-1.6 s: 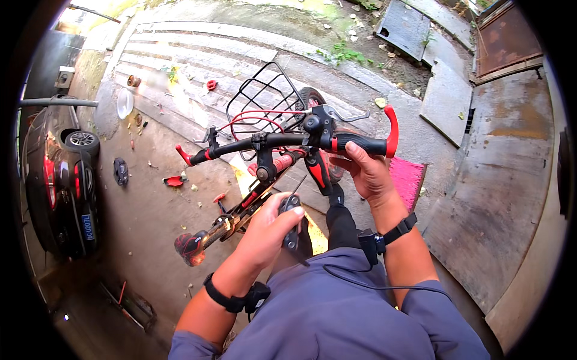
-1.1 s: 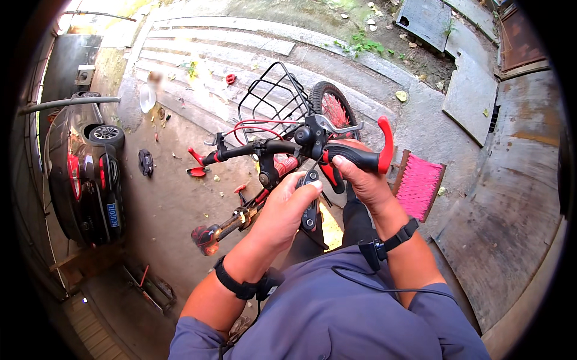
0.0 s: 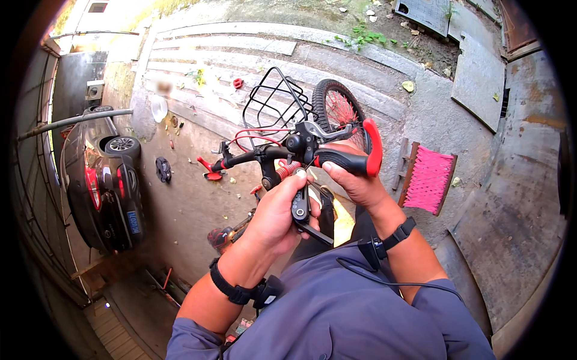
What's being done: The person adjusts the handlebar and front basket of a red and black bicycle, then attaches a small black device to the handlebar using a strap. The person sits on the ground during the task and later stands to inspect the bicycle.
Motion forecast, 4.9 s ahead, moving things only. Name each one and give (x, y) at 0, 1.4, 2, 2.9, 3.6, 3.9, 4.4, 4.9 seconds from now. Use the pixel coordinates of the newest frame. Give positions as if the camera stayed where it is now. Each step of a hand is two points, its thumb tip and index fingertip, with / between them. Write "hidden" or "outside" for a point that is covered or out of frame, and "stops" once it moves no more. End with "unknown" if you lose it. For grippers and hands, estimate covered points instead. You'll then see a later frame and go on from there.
black folding multi-tool: (300, 200) (297, 203) (295, 204) (274, 246) (252, 253) (262, 252) (296, 248) (300, 241)
left hand: (296, 174)/(315, 182) (311, 178)/(313, 185) (310, 180)/(307, 174) (276, 240)/(279, 231) (258, 257)/(256, 245) (271, 257)/(267, 242) (310, 253)/(299, 238) (314, 245)/(303, 231)
right hand: (326, 167)/(323, 153) (325, 168)/(320, 155) (325, 168)/(320, 154) (334, 165)/(335, 143) (283, 242)/(286, 225) (330, 238)/(334, 223) (436, 197)/(435, 192) (440, 188)/(438, 185)

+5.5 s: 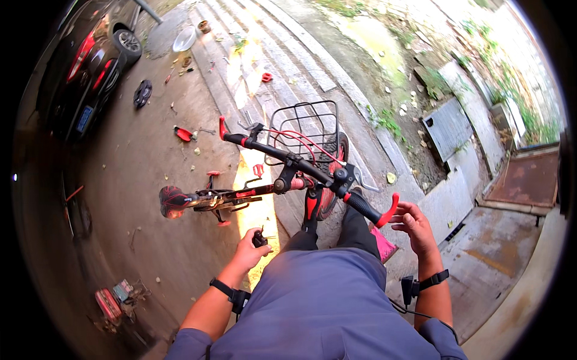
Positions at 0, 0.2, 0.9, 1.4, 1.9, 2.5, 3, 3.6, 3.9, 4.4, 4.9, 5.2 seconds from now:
black folding multi-tool: (259, 239) (261, 243) (244, 251) (238, 253) (238, 241) (194, 237) (193, 237) (193, 234) (194, 233) (188, 223) (193, 223) (193, 224)
left hand: (271, 247)/(263, 231) (273, 247)/(263, 233) (256, 254)/(245, 241) (248, 258)/(240, 243) (245, 251)/(241, 234) (200, 246)/(198, 230) (199, 245)/(198, 230) (199, 243)/(198, 228) (200, 242)/(198, 226) (193, 230)/(192, 215) (198, 231)/(196, 217) (199, 231)/(197, 217)
right hand: (404, 215)/(397, 205) (394, 206)/(384, 195) (382, 204)/(392, 187) (356, 203)/(366, 188) (361, 187)/(367, 187) (373, 192)/(374, 195) (372, 194)/(374, 197) (372, 200)/(374, 201) (368, 203)/(372, 204) stops

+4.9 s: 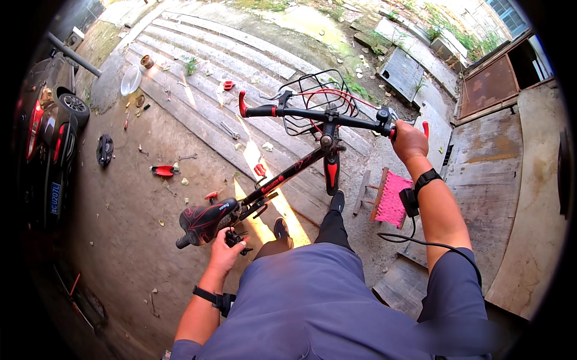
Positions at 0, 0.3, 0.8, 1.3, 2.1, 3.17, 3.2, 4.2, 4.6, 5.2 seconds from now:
red and black bicycle: (318, 154) (318, 155) (312, 155) (315, 157) (314, 153) (314, 153) (314, 153) (321, 149) (318, 151) (334, 157)
black folding multi-tool: (234, 238) (235, 238) (260, 237) (309, 238) (321, 227) (365, 208) (365, 207) (344, 206) (343, 208) (340, 198)
left hand: (244, 243)/(234, 230) (246, 243)/(235, 229) (271, 240)/(258, 228) (324, 238)/(307, 231) (334, 224)/(317, 219) (377, 202)/(362, 203) (377, 202)/(362, 203) (344, 201)/(339, 202) (342, 204)/(336, 204) (349, 207)/(341, 206)
right hand: (394, 131)/(398, 132) (393, 132)/(397, 132) (386, 143)/(394, 132) (407, 155)/(406, 137) (427, 111)/(426, 103) (398, 119)/(390, 111) (395, 116)/(387, 108) (328, 68)/(313, 66) (331, 68)/(317, 67) (342, 71)/(331, 68)

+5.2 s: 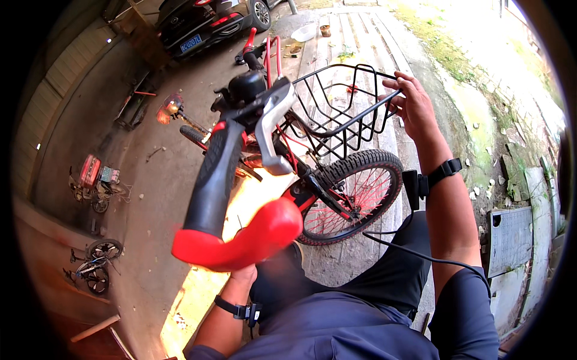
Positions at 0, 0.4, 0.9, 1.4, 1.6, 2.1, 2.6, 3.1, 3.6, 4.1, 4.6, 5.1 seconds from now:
red and black bicycle: (281, 153) (275, 149) (244, 138) (248, 158) (247, 161) (216, 172) (216, 181) (258, 165) (269, 156) (258, 147) (253, 108) (275, 96)
black folding multi-tool: (243, 203) (228, 164) (233, 138) (231, 134) (231, 132) (228, 128) (229, 144) (232, 144) (236, 143) (229, 132) (225, 96) (245, 88)
left hand: (253, 238)/(253, 230) (254, 151)/(235, 148) (254, 123)/(236, 133) (254, 109)/(259, 108) (268, 113)/(262, 107) (246, 116)/(243, 109) (243, 133)/(242, 123) (270, 144)/(263, 130) (258, 137)/(250, 124) (246, 126)/(234, 112) (235, 87)/(226, 83) (259, 81)/(248, 76)
right hand: (402, 79)/(394, 74) (398, 92)/(395, 76) (413, 94)/(412, 84) (453, 164)/(453, 149) (448, 196)/(448, 186) (368, 300)/(380, 279) (384, 311)/(391, 287) (433, 307)/(457, 261) (380, 260)/(395, 235) (360, 234)/(367, 219) (361, 167)/(366, 155) (359, 151)/(364, 141)

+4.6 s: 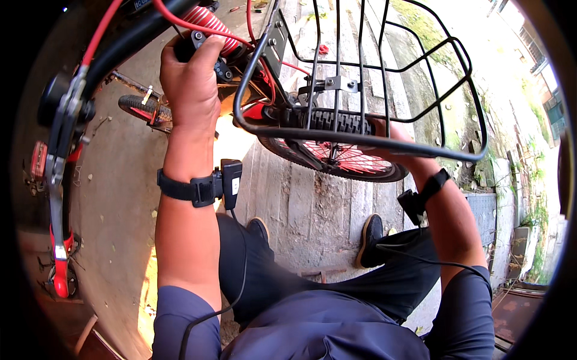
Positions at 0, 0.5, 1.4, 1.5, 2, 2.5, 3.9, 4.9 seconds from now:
red and black bicycle: (243, 67) (268, 54) stops
black folding multi-tool: (198, 49) (225, 39) (233, 146) (257, 178) (321, 261) (296, 256) (316, 254) (331, 242)
left hand: (218, 35)/(200, 30) (248, 30)/(230, 24) (250, 132)/(232, 119) (285, 180)/(264, 156) (339, 271)/(326, 231) (299, 267)/(306, 241) (291, 243)/(328, 241) (321, 240)/(336, 229)
right hand: (362, 149)/(366, 135) (354, 127)/(359, 116) (358, 154)/(368, 124) (345, 185)/(349, 147) (345, 248)/(335, 242) (343, 230)/(335, 225) (320, 277)/(327, 226) (338, 261)/(346, 219)

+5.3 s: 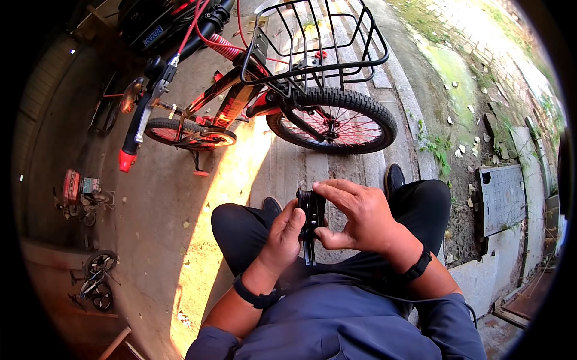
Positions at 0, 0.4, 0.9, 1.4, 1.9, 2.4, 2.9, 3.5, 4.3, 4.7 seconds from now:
black folding multi-tool: (310, 212) (311, 217) (315, 215) (298, 204) (306, 203) (325, 213) (287, 61) (248, 1) outside (238, 1)
left hand: (297, 209)/(317, 203) (314, 219)/(319, 209) (322, 223)/(313, 198) (313, 208)/(294, 184) (319, 213)/(302, 184) (292, 184)/(302, 175) (209, 113)/(225, 95) (234, 183)/(230, 177) (239, 185)/(233, 178) (241, 187)/(234, 179)
right hand: (324, 230)/(320, 187) (330, 207)/(322, 194) (334, 181)/(335, 188) (318, 206)/(313, 195) (312, 206)/(310, 191) (315, 198)/(306, 185) (263, 84)/(267, 51) (239, 0)/(248, 0) (236, 3)/outside outside

